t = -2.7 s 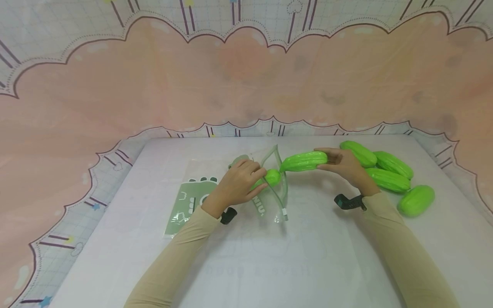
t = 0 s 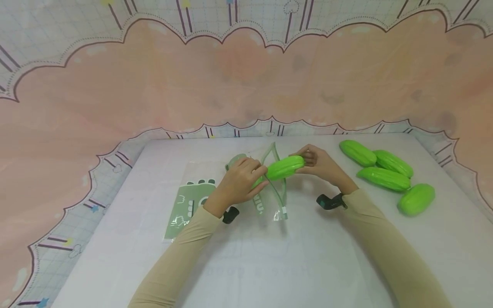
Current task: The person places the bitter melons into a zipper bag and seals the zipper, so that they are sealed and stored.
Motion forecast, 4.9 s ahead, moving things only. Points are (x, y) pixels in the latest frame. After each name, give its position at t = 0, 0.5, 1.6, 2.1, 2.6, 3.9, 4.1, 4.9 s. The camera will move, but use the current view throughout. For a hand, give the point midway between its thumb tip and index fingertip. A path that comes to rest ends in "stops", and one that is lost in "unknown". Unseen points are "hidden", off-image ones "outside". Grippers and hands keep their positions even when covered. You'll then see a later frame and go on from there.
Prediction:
green bitter melon: (285, 168) (279, 171) (259, 166) stops
right hand: (288, 164) (279, 164) (277, 158) (290, 160) (302, 158) (346, 150) (350, 149) (369, 154)

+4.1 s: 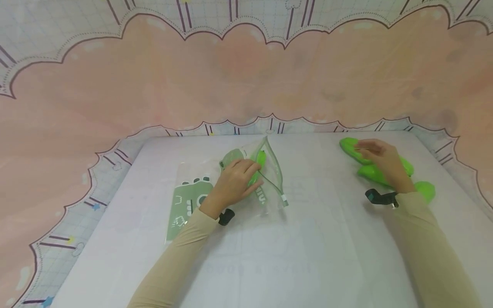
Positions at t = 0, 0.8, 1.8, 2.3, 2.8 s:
right hand: (351, 147) (370, 152) unknown

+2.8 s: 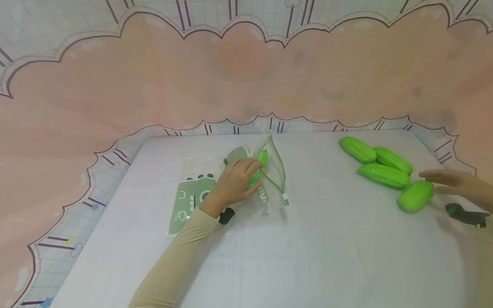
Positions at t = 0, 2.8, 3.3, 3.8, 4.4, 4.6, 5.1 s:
green bitter melon: (416, 196) hidden hidden (380, 189) (379, 189) (377, 189) (375, 190)
green bitter melon: (384, 175) hidden (365, 167) stops

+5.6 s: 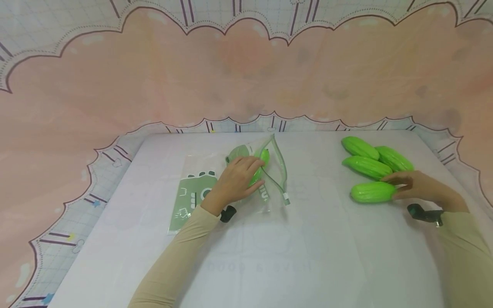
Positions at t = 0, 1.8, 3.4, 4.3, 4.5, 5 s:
green bitter melon: (374, 192) (370, 189) (369, 185) (370, 185) (370, 182) (371, 174)
right hand: (379, 189) (374, 187) (373, 183) (371, 182) (373, 180) (374, 173)

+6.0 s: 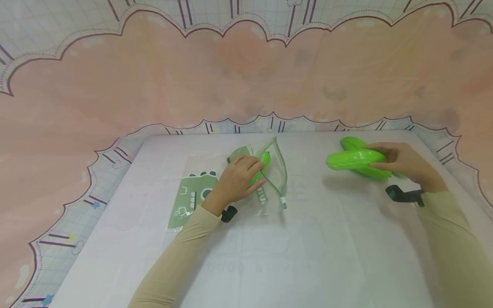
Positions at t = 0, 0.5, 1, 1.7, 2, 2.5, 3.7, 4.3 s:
green bitter melon: (355, 159) (341, 156) (325, 155) (305, 159) (300, 161) (295, 167) (282, 174) (275, 177)
right hand: (358, 159) (343, 154) (327, 153) (306, 156) (302, 158) (297, 163) (289, 166) (283, 167)

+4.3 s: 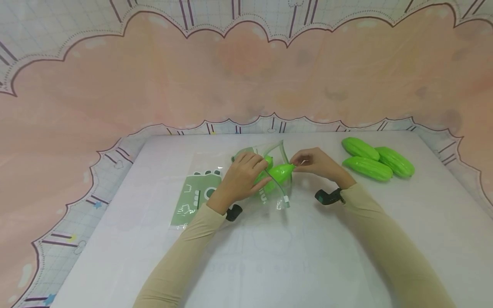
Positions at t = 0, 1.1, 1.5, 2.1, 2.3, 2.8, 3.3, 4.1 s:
green bitter melon: (276, 177) (264, 187) stops
right hand: (284, 167) (293, 161) (306, 157) (331, 154) (339, 153) (352, 153) (361, 156) (369, 158)

